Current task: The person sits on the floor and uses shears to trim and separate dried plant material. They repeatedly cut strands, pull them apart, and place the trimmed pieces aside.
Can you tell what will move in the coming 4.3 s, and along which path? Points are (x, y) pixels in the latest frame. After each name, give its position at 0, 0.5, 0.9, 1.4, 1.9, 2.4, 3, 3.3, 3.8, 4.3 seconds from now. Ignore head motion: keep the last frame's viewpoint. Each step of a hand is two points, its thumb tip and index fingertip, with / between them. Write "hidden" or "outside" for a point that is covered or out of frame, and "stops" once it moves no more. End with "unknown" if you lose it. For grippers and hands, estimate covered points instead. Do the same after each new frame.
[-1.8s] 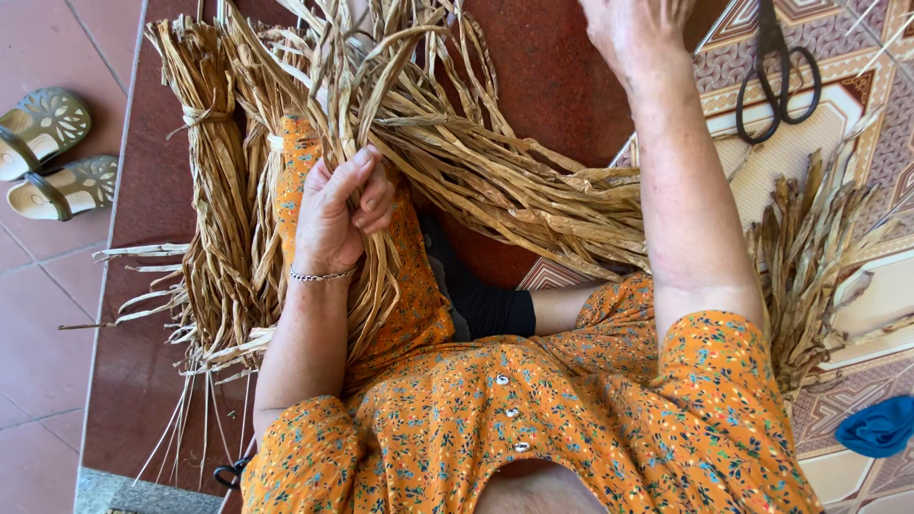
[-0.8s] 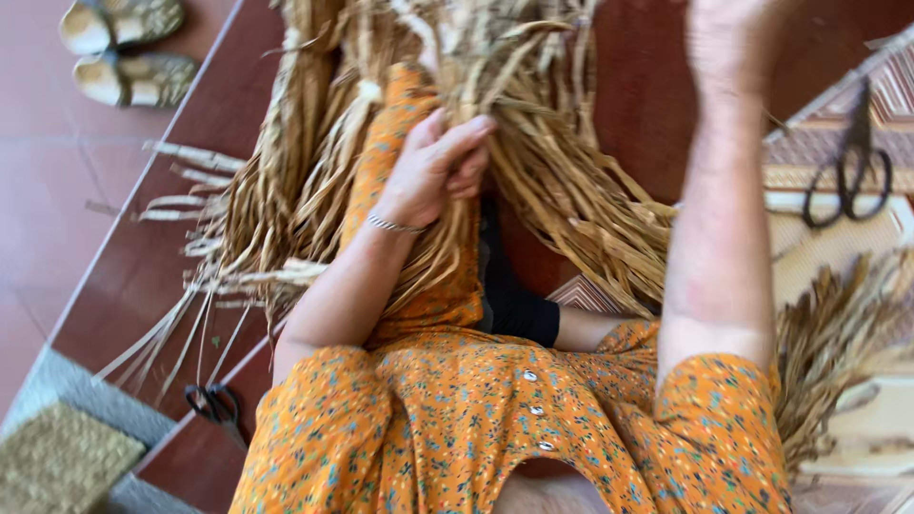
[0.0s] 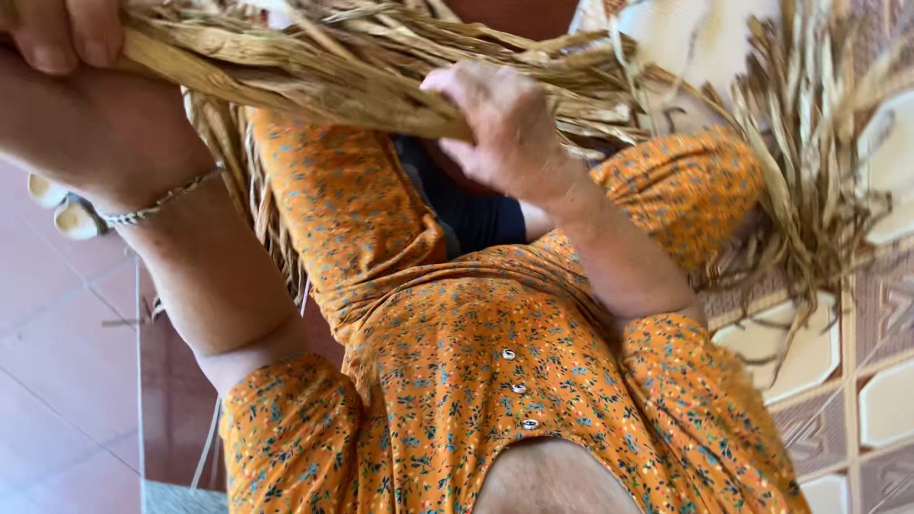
bunch of dried stalks: (293, 74) (424, 43) (462, 38) (435, 23) hidden hidden hidden hidden hidden hidden
single dried stalk: hidden hidden hidden hidden outside (643, 30) outside outside (417, 9) (452, 43)
left hand: outside outside/(320, 31) (418, 51)/outside (510, 131)/(563, 16) (516, 126)/(561, 20) outside outside outside outside (476, 57)/(498, 47)
right hand: (436, 138)/(438, 89) (585, 72)/(568, 72) (565, 69)/(555, 47) (615, 45)/(629, 15) outside (652, 48)/(666, 46) (722, 16)/(731, 24) (714, 15)/(723, 22) (671, 29)/(676, 28) (530, 70)/(529, 63)

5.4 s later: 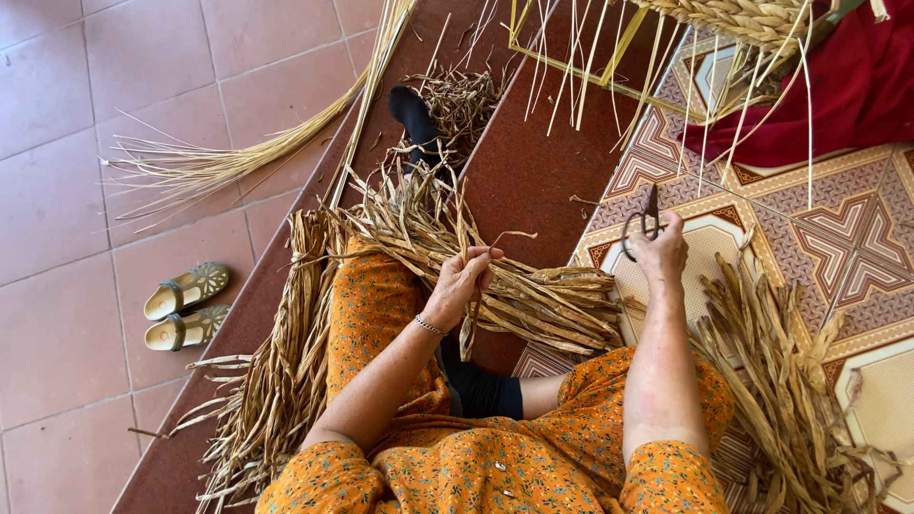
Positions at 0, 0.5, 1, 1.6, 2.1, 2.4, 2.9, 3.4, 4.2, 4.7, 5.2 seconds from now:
black metal shears: (647, 223) (578, 267) (537, 286) (540, 286) (581, 266) (655, 264) (642, 263) (642, 248) (643, 223) stops
single dried stalk: (471, 271) (475, 254) (486, 252) (497, 254) (485, 211) hidden hidden hidden hidden hidden hidden
small bunch of dried stalks: hidden hidden hidden hidden hidden hidden hidden hidden (744, 387) (728, 358) (693, 344)
left hand: (485, 255)/(501, 257) (480, 231)/(492, 238) (507, 252)/(512, 262) (517, 261)/(519, 271) (508, 228)/(517, 223) (344, 121)/(320, 56) (529, 290)/(554, 248) (537, 322)/(588, 257) (563, 316)/(611, 253) (686, 303)/(691, 269) (641, 268)/(655, 278)
right hand: (635, 232)/(658, 218) (581, 271)/(558, 250) (534, 286)/(519, 268) (537, 286)/(524, 272) (588, 261)/(562, 253) (655, 254)/(642, 259) (632, 254)/(649, 257) unknown

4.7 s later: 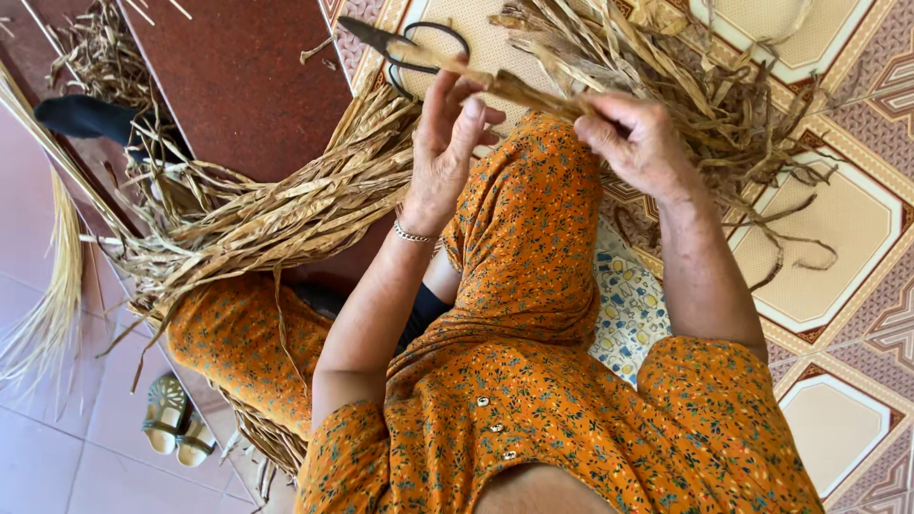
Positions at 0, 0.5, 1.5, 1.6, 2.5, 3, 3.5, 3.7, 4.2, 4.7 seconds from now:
small bunch of dried stalks: (571, 109) (531, 130) (522, 161) (522, 172) (510, 160) (515, 183) (511, 185) (511, 169) (533, 163) (475, 168)
bunch of ragged dried stalks: (671, 79) (671, 79) (671, 79) (671, 79) (671, 79) (671, 79) (671, 79) (671, 79) (702, 105) hidden
left hand: (472, 114)/(458, 65) (419, 114)/(443, 106) (480, 147)/(494, 147) (480, 151)/(497, 154) (487, 121)/(499, 120) (477, 124)/(495, 124) (472, 126)/(493, 108) (460, 117)/(474, 86) (439, 109)/(465, 120) (177, 155)/(213, 177)
right hand: (581, 127)/(576, 113) (549, 147)/(552, 129) (507, 171)/(518, 145) (545, 135)/(553, 128) (549, 149)/(554, 147) (581, 112)/(588, 111) (589, 65)/(593, 65) (582, 141)/(590, 135) (638, 187)/(655, 167) unknown

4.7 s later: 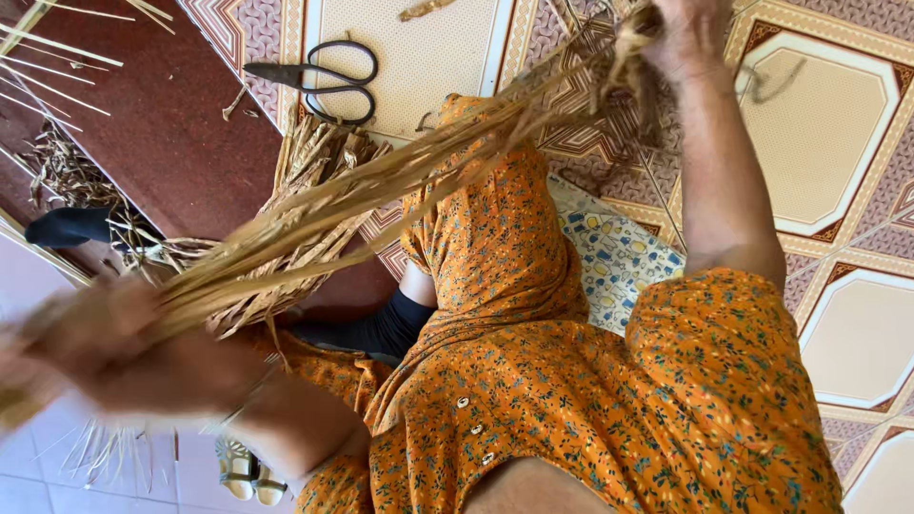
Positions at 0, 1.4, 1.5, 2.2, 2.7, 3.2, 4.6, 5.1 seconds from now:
black metal shears: (314, 79) (314, 79) (314, 79) (314, 76) (314, 74) (326, 57) (251, 267) (251, 208)
small bunch of dried stalks: (364, 193) (275, 364) (281, 364) (236, 361) (244, 358) (235, 372) (219, 377) (221, 383)
left hand: (44, 315)/(90, 319) (203, 497)/(204, 486) (228, 487)/(236, 476) (256, 275)/(227, 269) (207, 281)/(226, 280) (198, 294)/(218, 293) (163, 302)/(173, 295) (174, 306)/(179, 305)

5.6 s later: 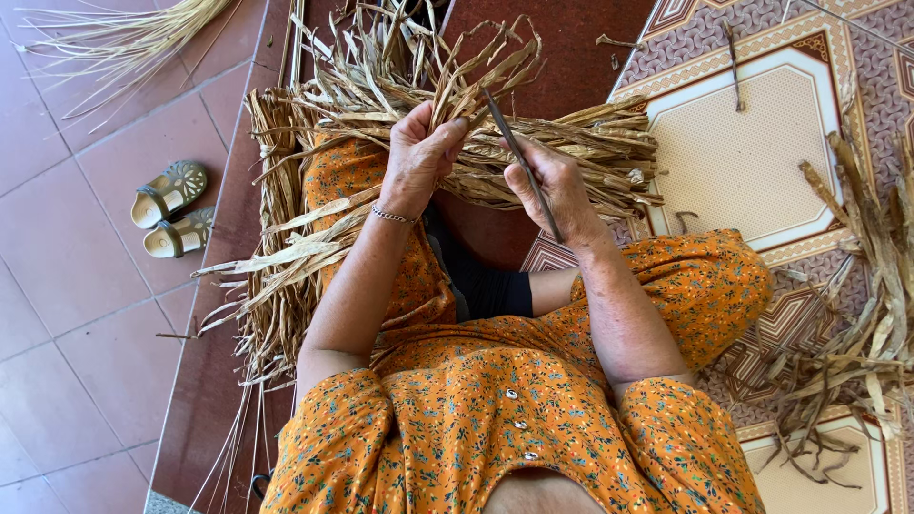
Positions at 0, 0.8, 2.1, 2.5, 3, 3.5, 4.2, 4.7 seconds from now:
black metal shears: (520, 160) (593, 142) (566, 165) (536, 159) (589, 147) (545, 166) (568, 161) (555, 169)
small bunch of dried stalks: (386, 183) (381, 188) (392, 173) (399, 173) (398, 183) (402, 198) (403, 201) (384, 192)
left hand: (462, 119)/(461, 119) (435, 104)/(450, 109) (422, 133)/(435, 133) (425, 145)/(442, 146) (433, 149)/(458, 165) (465, 168)/(476, 161) (467, 180)/(480, 175) (420, 153)/(445, 161)
right hand: (510, 171)/(506, 140) (609, 137)/(562, 132) (603, 149)/(542, 155) (581, 133)/(512, 153) (631, 126)/(565, 130) (562, 175)/(527, 149) (592, 149)/(551, 155) (582, 156)/(533, 164)

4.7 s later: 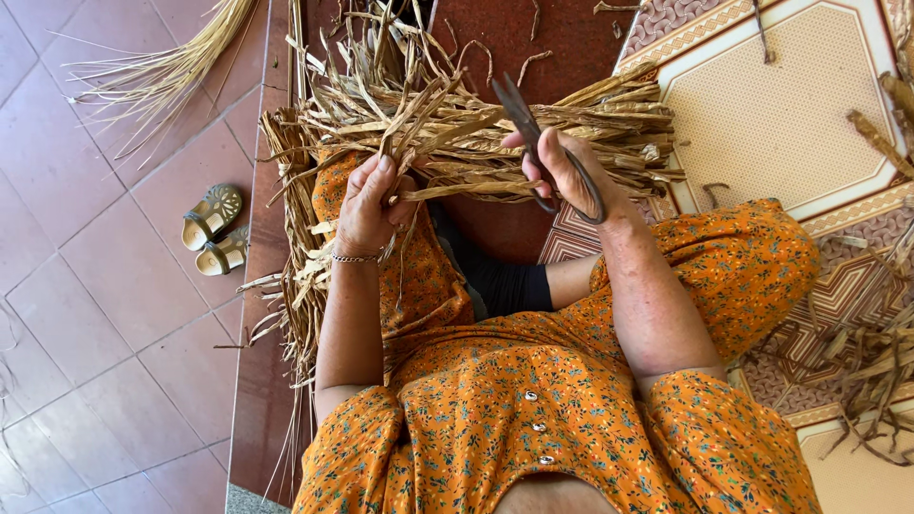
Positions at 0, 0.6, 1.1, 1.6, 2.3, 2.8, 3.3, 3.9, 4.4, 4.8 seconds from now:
black metal shears: (537, 146) (518, 152) (677, 99) (768, 106) (716, 97) (690, 68) (691, 52) stops
small bunch of dried stalks: (366, 203) (380, 211) (257, 131) (259, 146) (448, 143) (437, 138) hidden hidden hidden hidden
bunch of ragged dried stalks: (883, 321) (883, 321) (883, 321) (883, 321) (883, 321) (883, 321) outside outside outside outside
left hand: (387, 161)/(416, 163) (416, 171)/(441, 179) (268, 151)/(255, 132) (5, 174)/(75, 153) (303, 117)/(315, 116) (335, 128)/(332, 162) (388, 132)/(383, 131) (664, 151)/(673, 126) (674, 90)/(695, 79) (663, 71)/(687, 60)
right hand: (550, 137)/(509, 148) (532, 138)/(491, 157) (711, 54)/(652, 66) (760, 44)/(764, 66) (700, 89)/(729, 88) (710, 72)/(736, 53) outside (843, 122)/(866, 128) (745, 149)/(751, 149) (722, 151)/(731, 150)

